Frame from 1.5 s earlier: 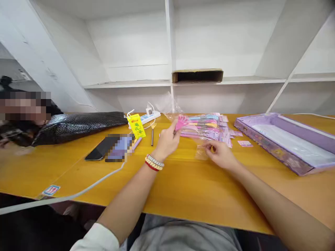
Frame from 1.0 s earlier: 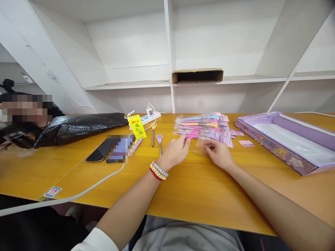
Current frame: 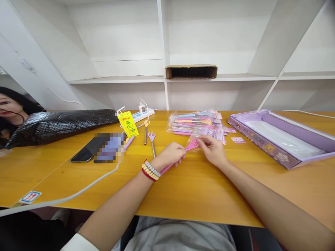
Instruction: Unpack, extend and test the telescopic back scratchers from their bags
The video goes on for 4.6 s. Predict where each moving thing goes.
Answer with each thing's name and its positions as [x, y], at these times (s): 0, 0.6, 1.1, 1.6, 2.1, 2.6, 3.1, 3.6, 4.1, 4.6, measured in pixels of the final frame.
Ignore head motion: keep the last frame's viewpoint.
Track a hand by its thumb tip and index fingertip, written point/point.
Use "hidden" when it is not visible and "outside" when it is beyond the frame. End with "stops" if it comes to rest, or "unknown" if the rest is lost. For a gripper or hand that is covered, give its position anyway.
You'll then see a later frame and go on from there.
pink telescopic back scratcher: [181, 154] [180, 154] [180, 148] [181, 153] [183, 153] [185, 153] [190, 147] [190, 145] [194, 149] [195, 150]
clear plastic packaging bag: [202, 135] [209, 132] [208, 132] [214, 130] [214, 128] [214, 133] [214, 132] [208, 131] [213, 135] [213, 138]
left hand: [186, 153]/[184, 159] [188, 153]/[185, 157] [182, 147]/[184, 145] [184, 152]/[185, 157] [186, 149]/[186, 155] [189, 149]/[183, 138] [192, 148]/[188, 142] [190, 147]/[190, 145] [194, 152]/[195, 149] [190, 163]/[187, 159]
right hand: [199, 142]/[197, 140] [204, 137]/[204, 136] [204, 138]/[203, 138] [204, 139]/[204, 138] [204, 138]/[206, 137] [198, 145]/[198, 145] [198, 145]/[198, 144] [198, 147]/[198, 141] [212, 131]/[203, 133] [208, 133]/[211, 133]

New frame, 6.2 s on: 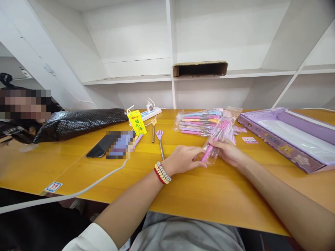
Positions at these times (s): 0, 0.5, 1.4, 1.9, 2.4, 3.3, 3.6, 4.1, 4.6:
pink telescopic back scratcher: [214, 143] [210, 141] [211, 138] [205, 144] [201, 144] [191, 141] [192, 139] [195, 138] [195, 139]
clear plastic packaging bag: [219, 135] [210, 144] [211, 140] [208, 153] [201, 149] [195, 145] [195, 143] stops
left hand: [208, 166]/[206, 154] [213, 173]/[203, 156] [207, 161]/[207, 147] [208, 149]/[207, 151] [201, 145]/[198, 146] [195, 140]/[192, 140] [197, 141]/[193, 140] [202, 148]/[198, 139] [203, 150]/[199, 140]
right hand: [210, 142]/[208, 146] [205, 152]/[202, 153] [205, 149]/[203, 151] [204, 159]/[202, 160] [202, 158]/[204, 163] [199, 160]/[199, 137] [200, 159]/[197, 142] [199, 157]/[199, 144] [199, 157]/[200, 142]

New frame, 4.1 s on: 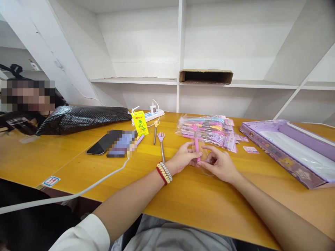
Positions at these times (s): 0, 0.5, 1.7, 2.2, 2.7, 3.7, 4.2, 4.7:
clear plastic packaging bag: [198, 145] [199, 147] [197, 145] [197, 143] [194, 138] [194, 137] [197, 137] [200, 135]
left hand: [204, 154]/[200, 145] [205, 156]/[201, 146] [199, 146]/[198, 142] [202, 149]/[198, 141] [206, 153]/[203, 150] [207, 160]/[204, 150] [205, 162]/[206, 150] [205, 162]/[207, 149]
right hand: [201, 163]/[200, 150] [200, 163]/[202, 148] [215, 194]/[200, 152] [203, 163]/[198, 157] [205, 156]/[205, 161] [205, 154]/[212, 164] [204, 155]/[207, 157] [203, 155]/[201, 149]

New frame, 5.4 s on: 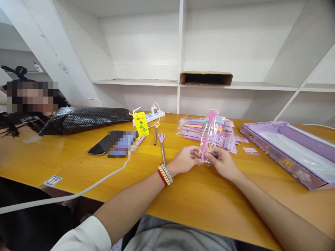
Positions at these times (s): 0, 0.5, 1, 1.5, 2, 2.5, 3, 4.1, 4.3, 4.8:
pink telescopic back scratcher: [207, 137] [209, 135] [208, 135] [207, 137] [199, 131] [200, 132] [203, 135] [204, 144] [203, 144] [206, 143]
clear plastic packaging bag: [209, 135] [211, 131] [210, 131] [209, 135] [200, 126] [201, 128] [205, 128] [204, 143] [204, 142] [207, 142]
left hand: [207, 164]/[205, 153] [205, 160]/[201, 151] [205, 157]/[200, 161] [203, 149]/[201, 149] [206, 157]/[202, 148] [204, 154]/[201, 147] [203, 154]/[201, 153] [201, 158]/[197, 157] [200, 159]/[196, 159] [206, 155]/[198, 154]
right hand: [205, 155]/[209, 158] [206, 153]/[209, 156] [206, 152]/[210, 156] [206, 152]/[206, 155] [202, 157]/[202, 153] [201, 159]/[204, 154] [202, 157]/[204, 159] [201, 157]/[208, 169] [201, 158]/[206, 168] [203, 154]/[207, 165]

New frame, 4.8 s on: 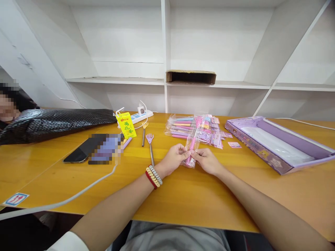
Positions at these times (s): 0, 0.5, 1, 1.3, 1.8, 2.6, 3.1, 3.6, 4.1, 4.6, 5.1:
pink telescopic back scratcher: [193, 142] [190, 139] [192, 140] [192, 140] [195, 143] [197, 149] [195, 147] stops
clear plastic packaging bag: [194, 140] [193, 134] [196, 136] [196, 136] [199, 140] [201, 147] [199, 145] stops
small pink label card: [234, 145] [231, 144] [230, 144] [227, 145] [221, 136] [223, 135] [223, 135] [223, 137] [226, 136] [221, 137] [223, 135]
left hand: [193, 153]/[186, 153] [185, 148]/[178, 147] [187, 150]/[185, 148] [187, 150]/[185, 148] [189, 153]/[189, 153] [186, 158]/[187, 156] [184, 155]/[185, 153] stops
right hand: [190, 152]/[195, 163] [229, 140]/[229, 137] [229, 144]/[232, 146] [225, 145]/[231, 147] [216, 137]/[217, 137] [218, 134]/[220, 137] [218, 135]/[221, 136] [218, 135]/[221, 133] [222, 133]/[223, 131] [217, 136]/[216, 138] [220, 133]/[218, 133]

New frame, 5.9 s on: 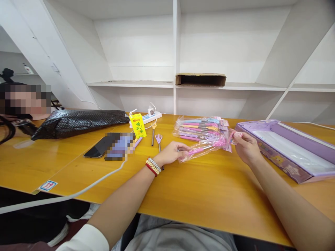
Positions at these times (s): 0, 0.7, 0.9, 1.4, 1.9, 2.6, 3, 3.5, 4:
pink telescopic back scratcher: [203, 148] [202, 147] [202, 147] [201, 147] [201, 147] [196, 144] [197, 145] stops
small pink label card: [236, 135] [235, 138] [236, 137] [237, 135] [237, 137] [235, 139] [235, 138] [234, 141] [232, 142]
left hand: [191, 154]/[192, 152] [191, 154]/[191, 152] [189, 153]/[190, 152] [189, 152]/[190, 150] [189, 153]/[189, 152] [183, 147]/[182, 146] [183, 147]/[182, 146] [184, 150]/[185, 147] [184, 149]/[185, 147]

